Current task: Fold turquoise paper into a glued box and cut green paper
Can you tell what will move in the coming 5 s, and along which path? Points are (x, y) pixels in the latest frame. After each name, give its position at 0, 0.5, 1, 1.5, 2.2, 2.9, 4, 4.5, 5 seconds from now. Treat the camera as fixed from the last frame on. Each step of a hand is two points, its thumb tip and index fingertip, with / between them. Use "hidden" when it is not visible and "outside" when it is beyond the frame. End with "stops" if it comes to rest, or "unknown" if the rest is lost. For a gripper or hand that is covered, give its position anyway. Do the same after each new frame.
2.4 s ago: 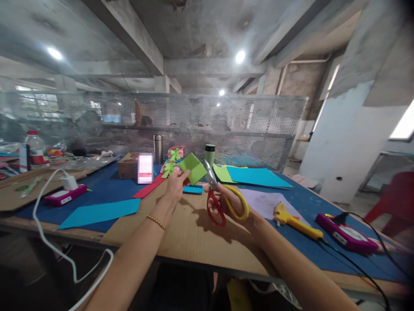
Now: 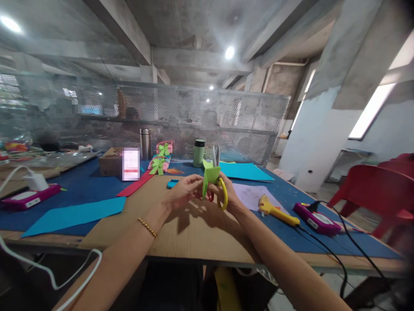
small folded green paper: (209, 178) (206, 187) (208, 189) (205, 187) (202, 187) (168, 158) stops
red and yellow handled scissors: hidden (223, 179) (223, 179) (218, 181) (220, 180) (208, 195) stops
left hand: (206, 182)/(206, 184) (203, 184)/(207, 180) (203, 188)/(203, 177) (206, 192)/(207, 178) (203, 188)/(207, 185) (170, 159)/(168, 158) stops

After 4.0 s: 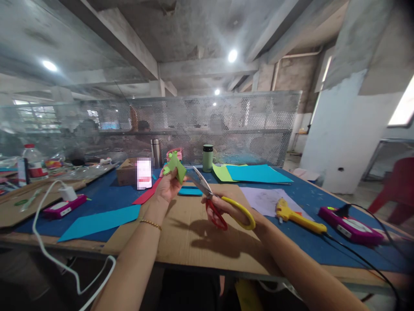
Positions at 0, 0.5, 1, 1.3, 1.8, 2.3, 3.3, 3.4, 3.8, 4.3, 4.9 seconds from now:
small folded green paper: (177, 167) (178, 167) (179, 168) (185, 170) (189, 172) (193, 175) (199, 180) (198, 180) (185, 171) (179, 168) (180, 169)
left hand: (178, 168)/(176, 166) (179, 168)/(176, 166) (179, 169)/(177, 166) (185, 170)/(182, 165) (189, 172)/(186, 170) (193, 176)/(191, 173) (198, 181)/(199, 179) (198, 181)/(199, 180) (184, 171)/(181, 170) (177, 169)/(175, 166) (178, 169)/(175, 166)
right hand: (211, 197)/(206, 205) (211, 197)/(206, 205) (212, 195)/(207, 204) (211, 192)/(204, 202) (213, 188)/(204, 198) (213, 186)/(202, 197) (211, 186)/(213, 204) (211, 186)/(213, 204) (214, 185)/(207, 194) (208, 193)/(203, 203) (207, 192)/(203, 203)

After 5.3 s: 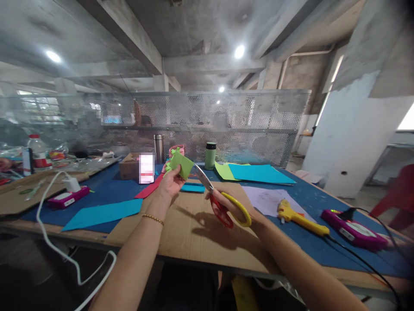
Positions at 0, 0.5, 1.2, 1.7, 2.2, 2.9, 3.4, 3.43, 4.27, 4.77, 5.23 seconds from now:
small folded green paper: (182, 165) (182, 165) (184, 166) (191, 169) (191, 169) (195, 172) (198, 173) (198, 173) (201, 175) stops
red and yellow handled scissors: (219, 198) (219, 198) (220, 198) (221, 196) (222, 197) (223, 196) (222, 197) (222, 197) (223, 196) (222, 195) (225, 191)
left hand: (181, 165)/(177, 162) (182, 165)/(178, 162) (185, 166)/(181, 161) (193, 169)/(189, 168) (192, 169)/(189, 168) (196, 172)/(192, 170) (197, 173)/(194, 173) (197, 174)/(194, 173) (200, 177)/(200, 176) (201, 178)/(202, 177) unknown
right hand: (212, 190)/(208, 201) (212, 190)/(207, 201) (211, 190)/(208, 200) (215, 184)/(207, 196) (214, 186)/(207, 196) (214, 185)/(208, 195) (215, 184)/(208, 193) (215, 184)/(208, 193) (214, 185)/(210, 195) (215, 184)/(211, 195) (218, 181)/(214, 191)

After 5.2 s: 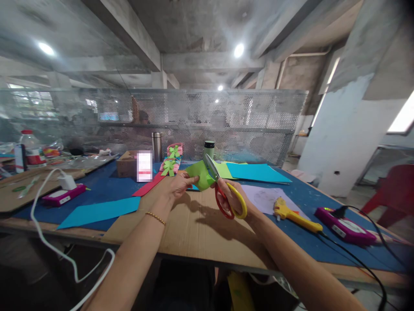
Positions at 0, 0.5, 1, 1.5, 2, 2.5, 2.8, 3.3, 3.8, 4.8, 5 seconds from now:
small folded green paper: (199, 173) (199, 173) (195, 171) (212, 179) (213, 185) (206, 187) (206, 189) (210, 190) (209, 197) (212, 198) (214, 198)
red and yellow handled scissors: (224, 189) (231, 188) (233, 194) (252, 201) stops
right hand: (217, 179)/(212, 189) (231, 189)/(232, 190) (236, 191)/(236, 193) (219, 178)/(218, 185) (217, 181)/(221, 186) (215, 188)/(205, 185) (218, 188)/(205, 185) (215, 184)/(217, 192) (214, 189)/(222, 197) (211, 186)/(216, 195) (213, 186)/(220, 194)

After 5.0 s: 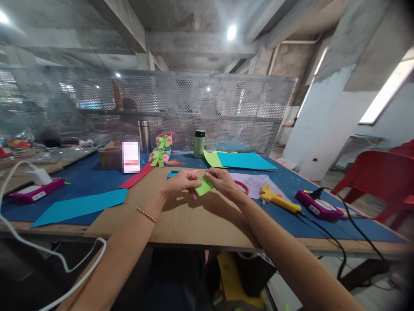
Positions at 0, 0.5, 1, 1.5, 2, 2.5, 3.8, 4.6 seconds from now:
small folded green paper: (204, 186) (205, 187) (193, 175) (192, 178) (179, 174) (179, 175) (196, 182) (200, 189)
red and yellow handled scissors: (241, 186) (241, 186) (226, 186) (222, 189) (228, 180) (223, 185) (228, 193) (227, 191)
left hand: (206, 185)/(200, 189) (206, 190)/(202, 195) (193, 180)/(191, 183) (192, 182)/(189, 186) (179, 181)/(178, 184) (186, 183)/(182, 184) (192, 187)/(194, 183) (196, 188)/(194, 191)
right hand: (204, 174)/(211, 182) (203, 176)/(211, 183) (231, 181)/(231, 185) (222, 187)/(223, 184) (214, 176)/(213, 176) (207, 179)/(208, 172) (208, 176)/(202, 176) (206, 187)/(203, 172)

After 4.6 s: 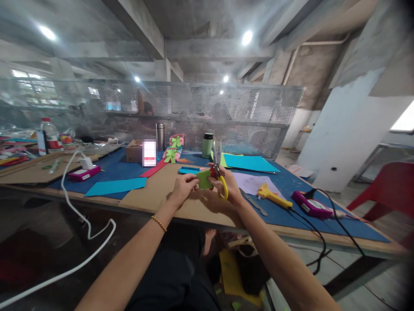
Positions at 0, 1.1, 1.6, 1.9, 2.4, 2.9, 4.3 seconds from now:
small folded green paper: (204, 180) (207, 183) (205, 179) (192, 161) (192, 173) (192, 178) (194, 179)
red and yellow handled scissors: (219, 173) (222, 173) (222, 171) (218, 175) (216, 201) (217, 207) (218, 209)
left hand: (201, 179)/(200, 182) (206, 180)/(203, 185) (205, 182)/(198, 188) (194, 164)/(186, 171) (190, 175)/(184, 184) (191, 180)/(184, 190) (193, 182)/(188, 191)
right hand: (209, 178)/(207, 166) (210, 176)/(211, 167) (211, 174)/(212, 167) (208, 177)/(207, 174) (207, 197)/(200, 196) (206, 204)/(201, 199) (207, 206)/(203, 200)

